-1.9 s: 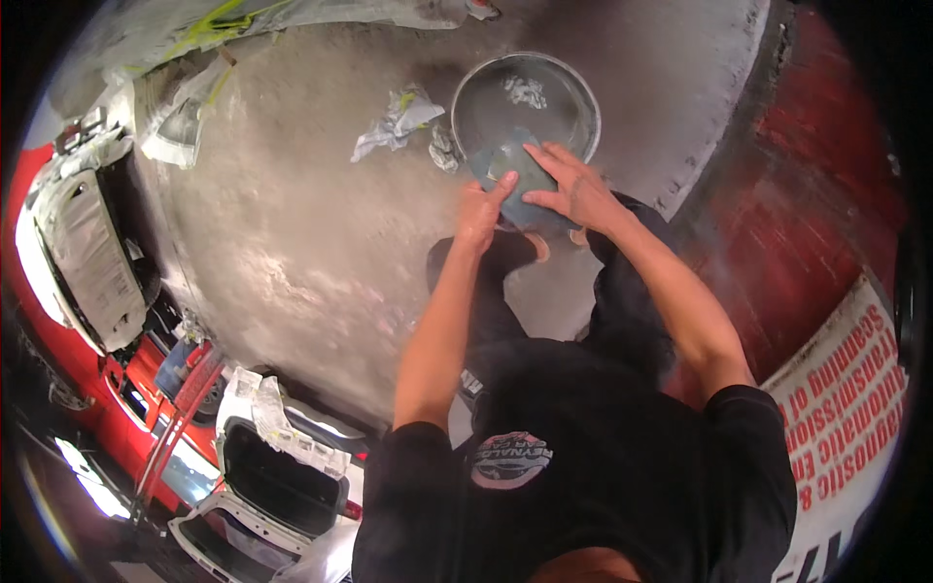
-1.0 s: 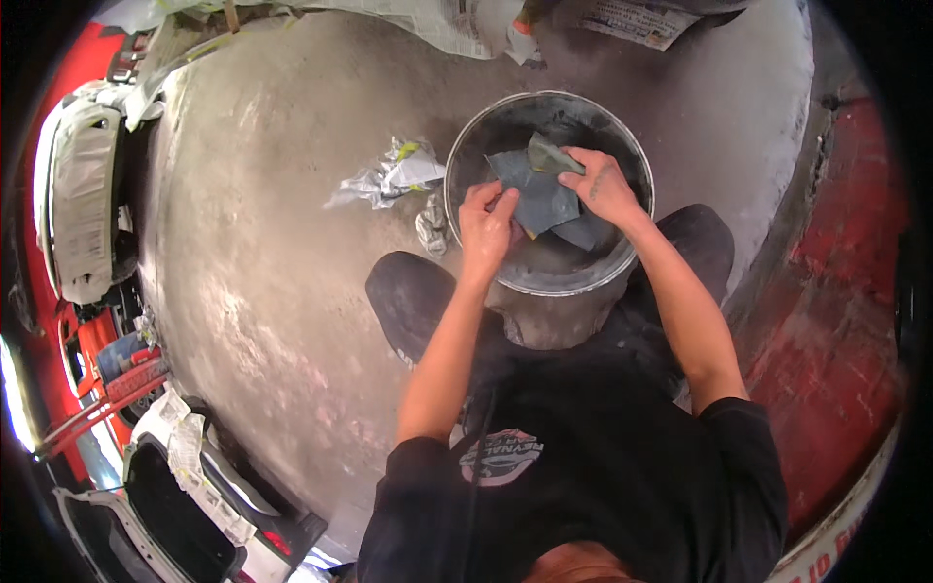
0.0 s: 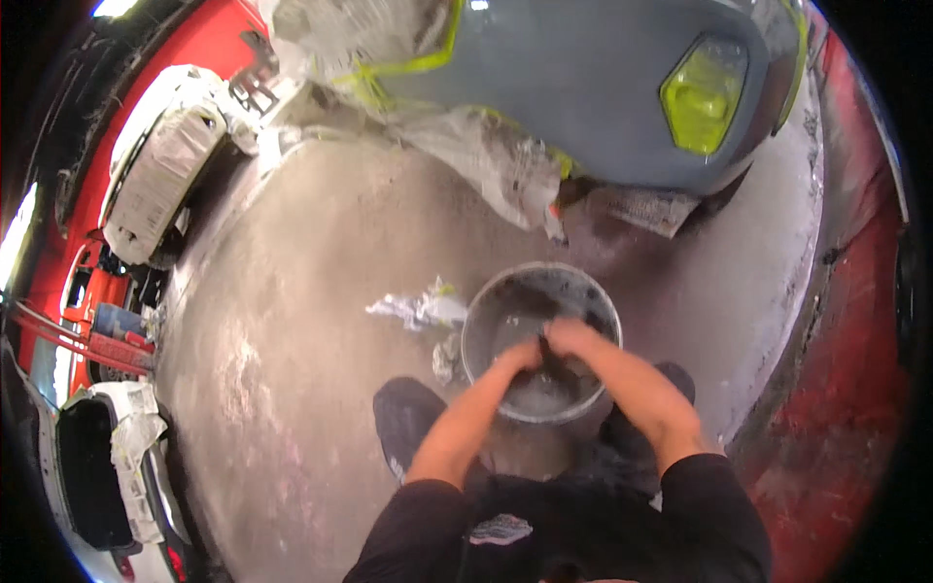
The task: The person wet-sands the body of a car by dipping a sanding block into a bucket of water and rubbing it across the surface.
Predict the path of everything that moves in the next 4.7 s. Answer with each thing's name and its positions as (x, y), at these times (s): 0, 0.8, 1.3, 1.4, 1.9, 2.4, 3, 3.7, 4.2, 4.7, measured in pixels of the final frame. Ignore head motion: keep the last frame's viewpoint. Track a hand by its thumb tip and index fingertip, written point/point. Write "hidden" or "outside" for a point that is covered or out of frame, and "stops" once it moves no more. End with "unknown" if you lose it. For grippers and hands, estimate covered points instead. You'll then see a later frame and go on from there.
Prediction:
yellow sanding block with grey sandpaper: (544, 347) (551, 326) (571, 303) (570, 303) (596, 325) (603, 313) (581, 59) (524, 36) (543, 28) outside
maroon rag: (535, 358) (536, 358) (535, 343) (539, 335) hidden hidden (541, 304) stops
left hand: (542, 357)/(547, 350) (534, 310)/(549, 322) (550, 311)/(551, 317) (549, 300)/(555, 305) (557, 348)/(558, 343) (553, 324)/(566, 314) (537, 325)/(548, 314) (540, 317)/(549, 306) stops
right hand: (555, 341)/(553, 337) (558, 324)/(557, 303) (590, 308)/(572, 299) (584, 305)/(570, 297) (600, 328)/(597, 319) (611, 324)/(598, 304) (597, 93)/(572, 54) (548, 70)/(515, 41) (565, 55)/(531, 28) (594, 15)/outside

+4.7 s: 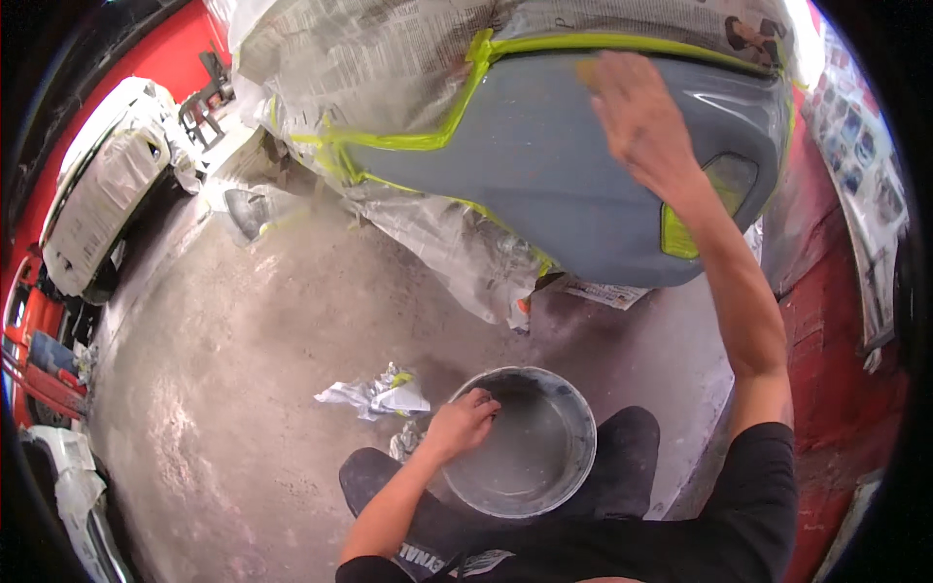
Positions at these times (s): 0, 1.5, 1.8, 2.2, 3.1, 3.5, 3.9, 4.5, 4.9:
yellow sanding block with grey sandpaper: (608, 85) (738, 111) (734, 109) (647, 147) (542, 137) (535, 160) (568, 165) (430, 174) (418, 162)
left hand: (490, 419)/(497, 406) (484, 420)/(491, 410) (483, 420)/(492, 407) (491, 417)/(498, 403) (493, 420)/(501, 406) (490, 422)/(499, 407) (490, 419)/(499, 407) (493, 421)/(499, 412) (500, 430)/(507, 424)
right hand: (594, 104)/(593, 67) (733, 134)/(727, 115) (721, 124)/(717, 94) (629, 169)/(621, 123) (550, 178)/(533, 130) (544, 198)/(518, 154) (572, 198)/(564, 155) (458, 197)/(423, 169) (445, 183)/(415, 159)

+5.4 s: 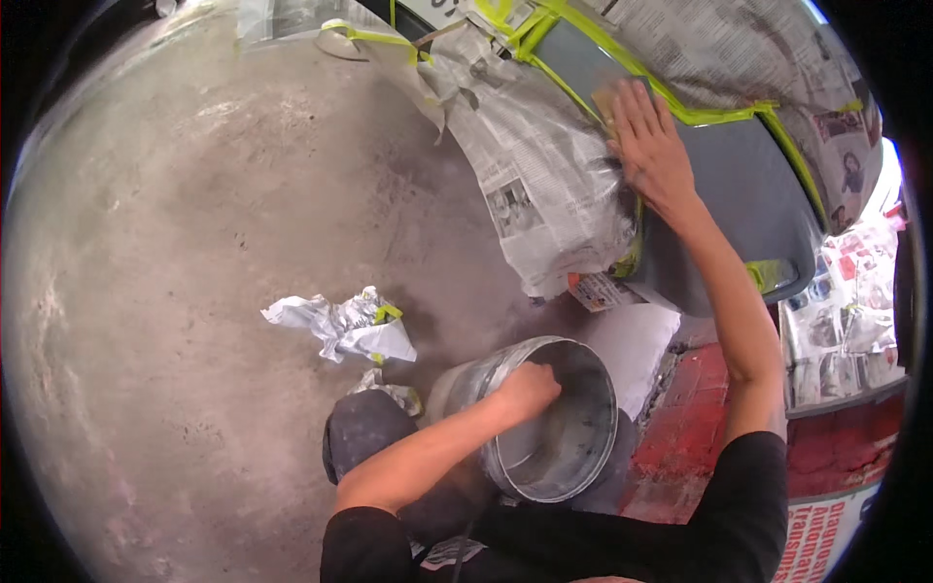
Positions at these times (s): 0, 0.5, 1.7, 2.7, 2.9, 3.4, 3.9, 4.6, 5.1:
yellow sanding block with grey sandpaper: (621, 108) (613, 91) (751, 190) (709, 204) (699, 268) (497, 376) (505, 388) (562, 355) (610, 341)
left hand: (538, 397)/(536, 395) (546, 403)/(546, 401) (521, 400)/(530, 390) (511, 398)/(513, 388) (497, 399)/(502, 390) (512, 390)/(519, 382) (721, 231)/(729, 169) (672, 282)/(701, 261) (611, 334)/(599, 329)
right hand: (610, 123)/(605, 83) (602, 123)/(601, 75) (721, 197)/(748, 179) (711, 232)/(713, 203) (722, 279)/(699, 259) (497, 387)/(493, 383) (511, 394)/(500, 384) (576, 359)/(565, 346) (632, 343)/(613, 336)

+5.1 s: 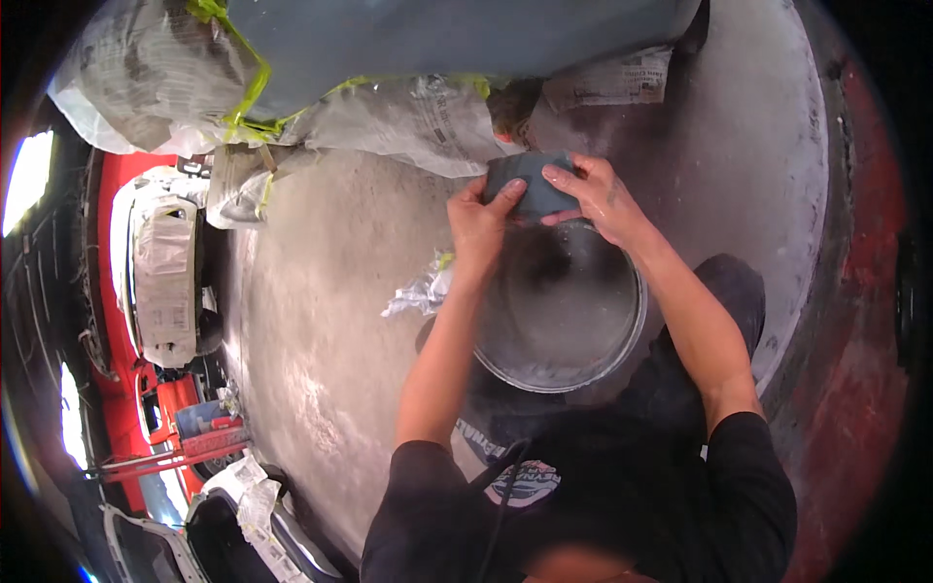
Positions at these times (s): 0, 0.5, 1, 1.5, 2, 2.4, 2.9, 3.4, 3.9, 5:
yellow sanding block with grey sandpaper: (531, 185) (521, 198) outside (358, 8) outside outside outside (367, 25) outside (790, 25)
left hand: (521, 181)/(519, 180) (505, 187)/(517, 173) outside (406, 8)/outside outside outside outside (387, 37)/outside unknown
right hand: (549, 169)/(537, 174) (544, 181)/(539, 177) (549, 216)/(557, 204) (536, 232)/(540, 206) (535, 231)/(539, 207) (536, 233)/(539, 208) (544, 231)/(546, 202) (541, 235)/(540, 204) (531, 235)/(532, 205) unknown

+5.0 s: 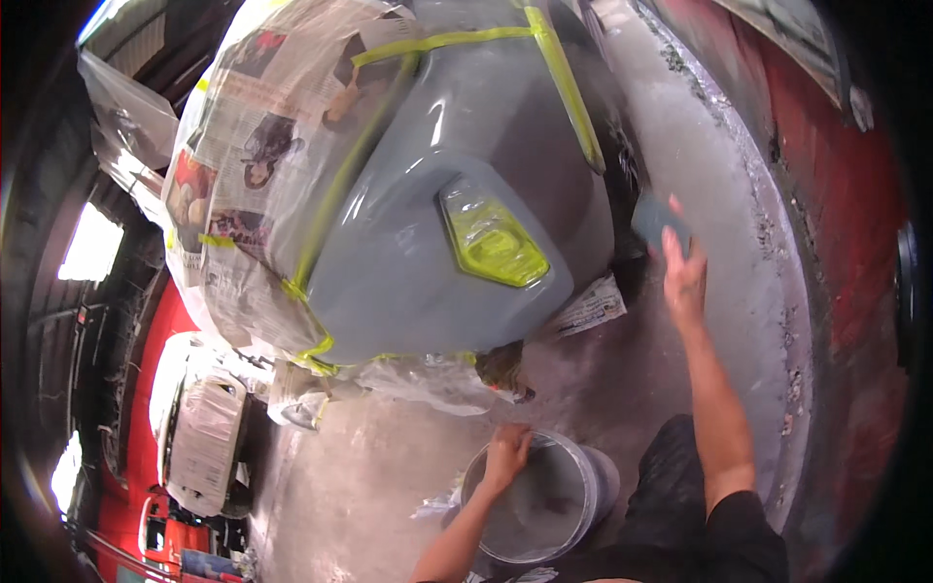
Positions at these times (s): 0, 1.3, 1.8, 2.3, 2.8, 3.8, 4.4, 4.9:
yellow sanding block with grey sandpaper: (659, 226) (460, 68) (455, 69) (492, 47) (449, 103) (404, 176) (403, 181) (351, 292)
left hand: (534, 440)/(527, 424) (547, 439)/(550, 428) (544, 439)/(548, 428) (548, 434)/(551, 423) (543, 441)/(546, 429) (553, 433)/(555, 425) (558, 432)/(559, 426) (562, 431)/(561, 421)
right hand: (672, 230)/(675, 202) (456, 84)/(450, 64) (457, 92)/(449, 63) (486, 59)/(481, 39) (458, 119)/(439, 101) (427, 190)/(400, 187) (422, 193)/(395, 179) (383, 287)/(343, 283)

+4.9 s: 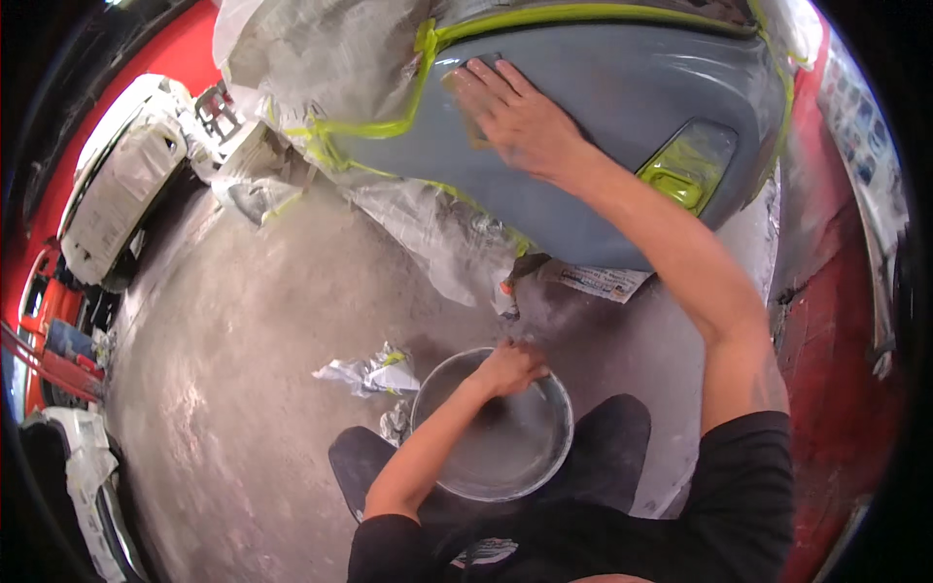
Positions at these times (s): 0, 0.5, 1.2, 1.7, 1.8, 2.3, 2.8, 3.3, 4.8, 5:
yellow sanding block with grey sandpaper: (475, 99) (524, 96) (461, 92) (471, 99) (573, 108) (532, 133) (449, 164) (439, 160) (590, 134) (493, 133)
left hand: (541, 375)/(541, 363) (469, 361)/(468, 354) (476, 357)/(472, 355) (466, 361)/(464, 355) (469, 363)/(468, 357) (476, 360)/(473, 356) (476, 358)/(474, 353) (471, 358)/(469, 353) (459, 360)/(459, 354) (460, 360)/(459, 355)
right hand: (514, 123)/(478, 83) (540, 121)/(510, 78) (471, 122)/(439, 88) (486, 120)/(456, 84) (573, 130)/(556, 84) (538, 155)/(517, 116) (463, 183)/(434, 151) (467, 184)/(441, 149) (555, 157)/(574, 116) (498, 162)/(488, 117)

